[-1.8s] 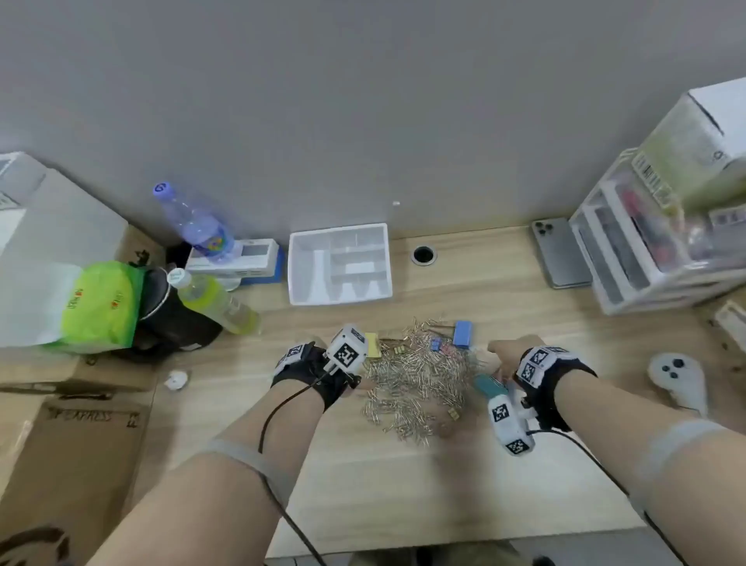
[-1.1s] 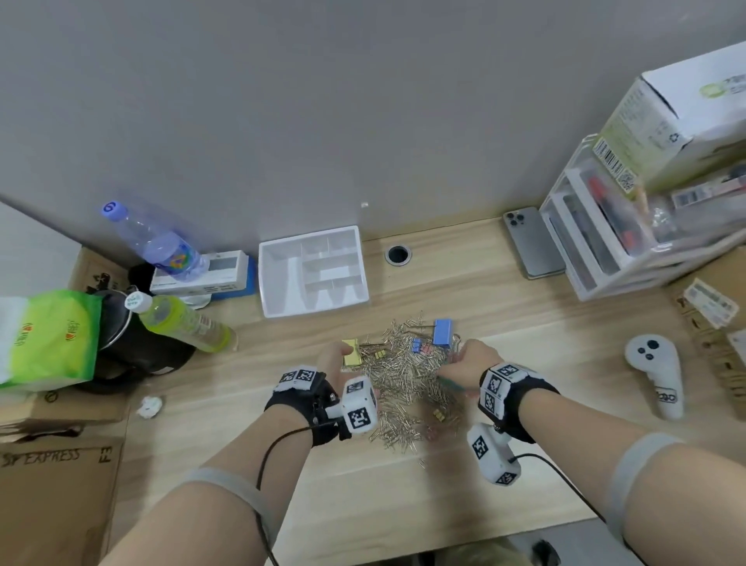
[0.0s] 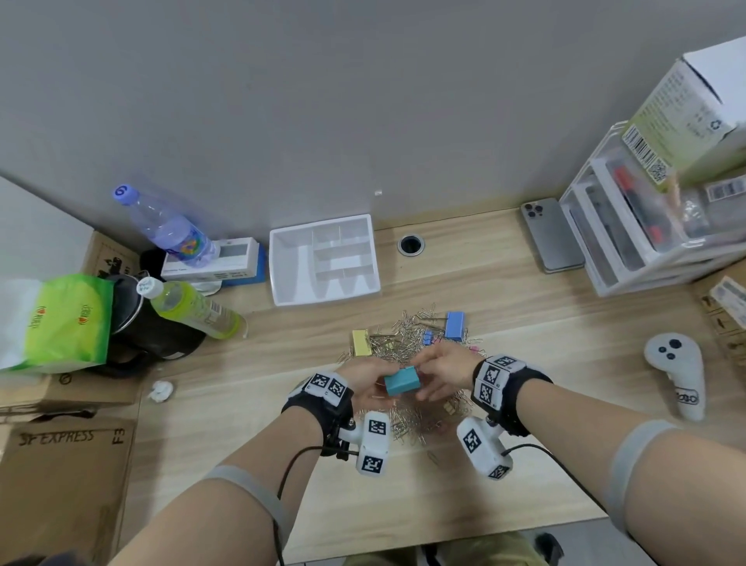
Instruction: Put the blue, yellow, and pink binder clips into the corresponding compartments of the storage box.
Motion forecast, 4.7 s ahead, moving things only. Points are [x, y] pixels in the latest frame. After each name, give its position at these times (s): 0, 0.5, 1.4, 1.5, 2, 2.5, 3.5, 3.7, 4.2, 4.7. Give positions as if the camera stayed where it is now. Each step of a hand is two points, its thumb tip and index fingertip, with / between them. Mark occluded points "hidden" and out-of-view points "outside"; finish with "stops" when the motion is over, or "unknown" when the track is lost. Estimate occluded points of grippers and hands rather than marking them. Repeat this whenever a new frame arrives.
large teal binder clip: [402, 380] [357, 381] [352, 377] [339, 384] hidden hidden hidden hidden hidden [322, 319]
large blue binder clip: [455, 324] [446, 328] [380, 375] [361, 379] [307, 408] [312, 418] [342, 402] [342, 401] [343, 389] [340, 318]
large yellow binder clip: [361, 342] [361, 342] [361, 342] [361, 342] [360, 342] [364, 351] [367, 369] [365, 367] [360, 347] [374, 264]
left hand: [399, 369]/[400, 374] [363, 357]/[374, 368] [374, 339]/[367, 354] [362, 345]/[355, 362] [319, 376]/[310, 390] [327, 387]/[320, 400] [374, 359]/[357, 389] [368, 357]/[354, 387] [365, 355]/[351, 378] [331, 280]/[341, 297]
right hand: [421, 371]/[408, 369] [453, 336]/[446, 310] [395, 375]/[377, 370] [392, 377]/[379, 369] [387, 345]/[375, 333] [385, 360]/[383, 352] [390, 371]/[392, 359] [388, 363]/[387, 355] [391, 325]/[394, 330] [377, 256]/[380, 261]

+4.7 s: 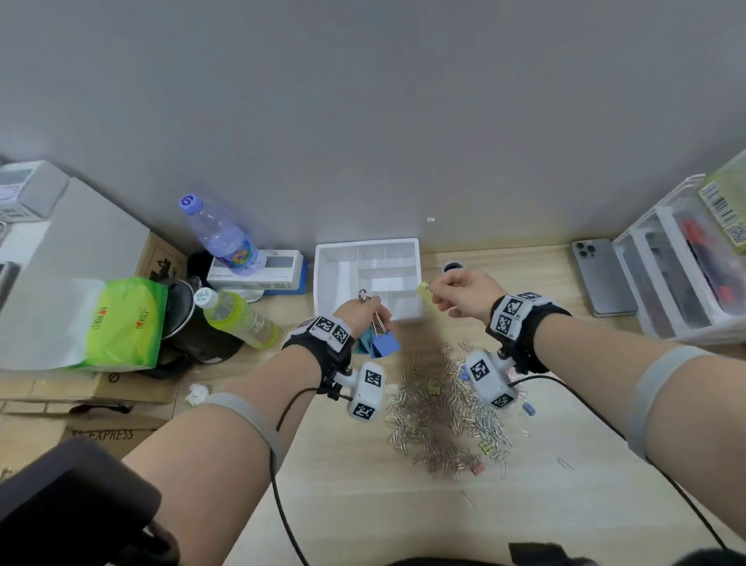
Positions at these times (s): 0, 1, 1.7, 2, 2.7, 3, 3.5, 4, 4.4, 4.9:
large teal binder clip: [366, 342] hidden hidden [376, 281] stops
large blue binder clip: [386, 343] [382, 279] [377, 286] stops
large yellow binder clip: [425, 293] [403, 276] stops
small yellow binder clip: [486, 446] [486, 446] [486, 446] [486, 446] [486, 446] [486, 446] [486, 446] [485, 441] [484, 437] [436, 375]
left hand: [380, 304]/[391, 324] [393, 256]/[395, 263] [380, 275]/[381, 271] [365, 264]/[379, 268] [383, 257]/[372, 276] [382, 252]/[375, 252] [356, 305]/[357, 306] [428, 380]/[430, 373] [439, 377]/[437, 381] [443, 369]/[440, 378]
right hand: [430, 286]/[434, 291] [406, 263]/[407, 263] [401, 259]/[395, 260] [402, 258]/[395, 259] [400, 256]/[396, 251] [404, 254]/[407, 239] [450, 314]/[446, 312] [482, 445]/[488, 435] [495, 431]/[486, 435] [446, 376]/[446, 368]

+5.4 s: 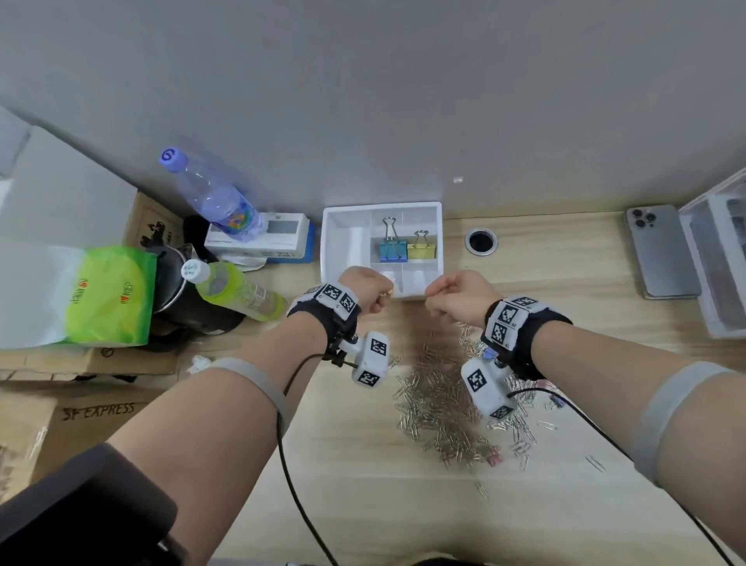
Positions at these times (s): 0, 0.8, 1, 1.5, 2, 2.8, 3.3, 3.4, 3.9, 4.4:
small yellow binder clip: [424, 336] [393, 294] [387, 285] stops
small yellow binder clip: [434, 332] [403, 291] [396, 282] stops
small pink binder clip: [541, 381] [541, 381] [541, 381] [544, 392] [548, 404] hidden hidden hidden [511, 432] [465, 381]
small pink binder clip: [493, 459] [493, 459] [493, 459] [493, 459] [493, 459] [493, 459] [496, 454] [495, 453] [511, 419] [457, 378]
small pink binder clip: [497, 362] [497, 362] [497, 362] [501, 362] [505, 363] hidden hidden hidden [504, 428] [461, 375]
left hand: [388, 290]/[389, 291] [405, 301]/[407, 304] [450, 338]/[454, 331] [508, 364]/[512, 355] [513, 354]/[509, 358] [496, 383]/[484, 399] [501, 462]/[490, 455] [499, 458]/[490, 455] [499, 421]/[498, 432] [450, 377]/[442, 378]
right hand: [430, 306]/[430, 298] [520, 344]/[522, 340] [548, 368]/[542, 364] [545, 387]/[538, 388] [555, 386]/[549, 392] [510, 375]/[521, 402] [521, 402]/[535, 427] [523, 406]/[537, 428] [502, 389]/[500, 425] [447, 370]/[437, 367]

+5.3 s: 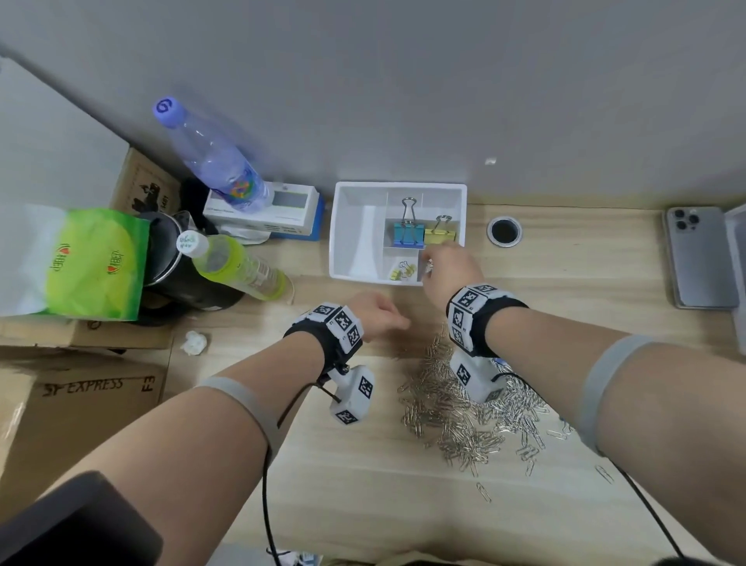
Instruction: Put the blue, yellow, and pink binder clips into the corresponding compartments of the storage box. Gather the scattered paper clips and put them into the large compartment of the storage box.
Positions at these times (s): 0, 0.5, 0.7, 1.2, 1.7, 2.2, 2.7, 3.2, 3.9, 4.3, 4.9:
small pink binder clip: [445, 310] [430, 276] stops
small pink binder clip: [454, 308] [447, 274] stops
small pink binder clip: [443, 300] [428, 264] stops
small blue binder clip: [503, 358] [503, 358] [503, 358] [507, 355] [500, 366] [493, 377] [479, 343] [480, 277] [449, 235] [434, 215] [434, 215]
small blue binder clip: hidden [571, 423] [574, 426] [580, 432] [562, 422] [529, 399] [496, 375] [486, 284] [440, 200] [446, 218] [446, 218]
left hand: [411, 320]/[401, 325] [420, 336]/[410, 337] [447, 353]/[440, 350] [507, 366]/[522, 354] [523, 373]/[518, 374] [526, 374]/[508, 375] [494, 331]/[478, 360] [416, 296]/[415, 308] [383, 306]/[380, 314] [397, 321]/[391, 324] [444, 376]/[436, 326]
right hand: [434, 271]/[423, 272] [477, 283]/[466, 275] [527, 320]/[521, 316] [576, 437]/[575, 428] [562, 424]/[548, 407] [539, 406]/[548, 416] [489, 337]/[474, 360] [474, 270]/[472, 268] [441, 212]/[428, 216] [481, 208]/[475, 194] [461, 352]/[459, 326]

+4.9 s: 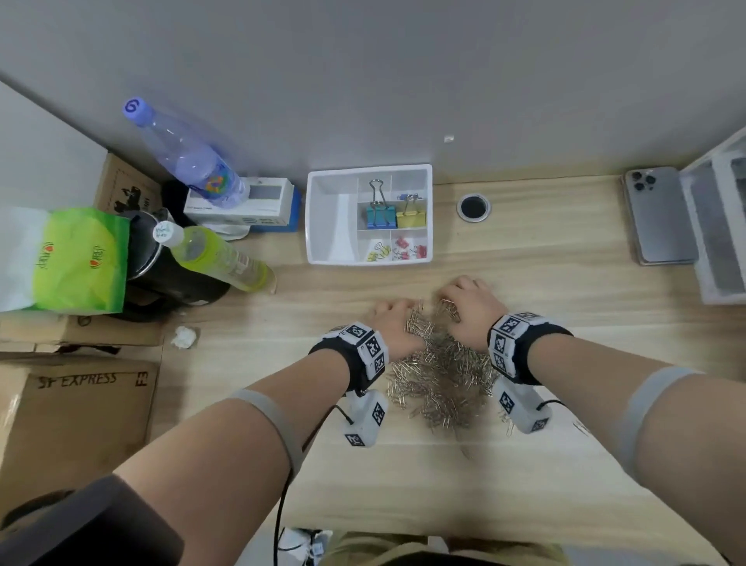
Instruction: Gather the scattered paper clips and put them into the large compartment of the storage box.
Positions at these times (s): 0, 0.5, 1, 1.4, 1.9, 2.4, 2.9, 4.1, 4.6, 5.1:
pile of silver paper clips: [442, 373] [452, 377] [449, 381] [453, 374] [449, 378] stops
left hand: [422, 348]/[414, 303] [431, 347]/[424, 320] [447, 353]/[445, 319] [428, 346]/[415, 321] [440, 389]/[439, 343] [434, 397]/[418, 348] [391, 391]/[366, 343] [421, 429]/[399, 367] [427, 464]/[406, 453] [386, 434]/[387, 438]
right hand: [437, 324]/[434, 300] [478, 331]/[471, 308] [469, 351]/[444, 320] [501, 341]/[509, 308] [466, 388]/[462, 342] [494, 388]/[490, 348] [578, 430]/[595, 383] [501, 403]/[483, 362] [488, 431]/[490, 367] [467, 462]/[462, 458]

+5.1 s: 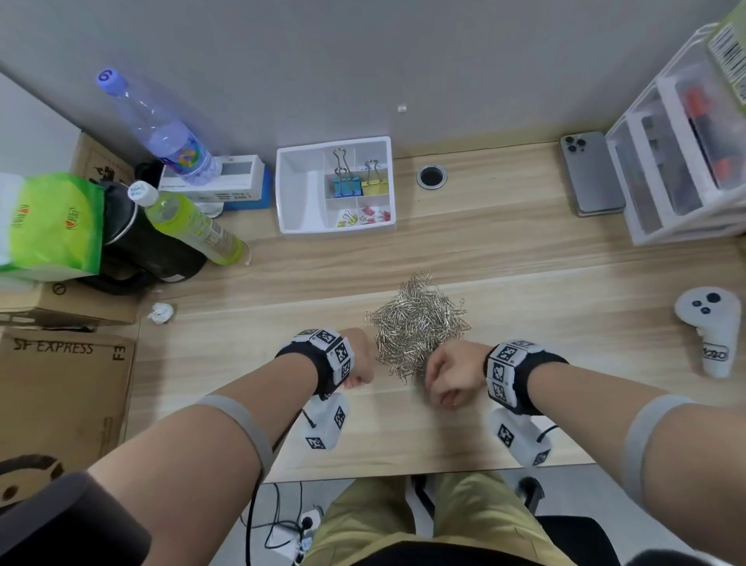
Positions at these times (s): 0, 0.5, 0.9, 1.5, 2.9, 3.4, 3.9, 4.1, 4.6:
white compartment storage box: [336, 186] [336, 186] [336, 186] [336, 186] [316, 289] [311, 317] [322, 318] [323, 317] [329, 314]
left hand: [360, 380]/[360, 382] [371, 339]/[363, 338] [367, 340]/[366, 315] [330, 290]/[331, 285] [258, 309]/[238, 291] [259, 348]/[259, 354] [273, 353]/[272, 352] [278, 352]/[279, 352] [283, 351]/[281, 354]
right hand: [435, 397]/[430, 393] [431, 359]/[426, 354] [427, 344]/[420, 339] [395, 264]/[384, 247] [382, 302]/[352, 271] [423, 369]/[416, 285] [409, 362]/[400, 302] [407, 367]/[401, 300] [408, 341]/[396, 319]

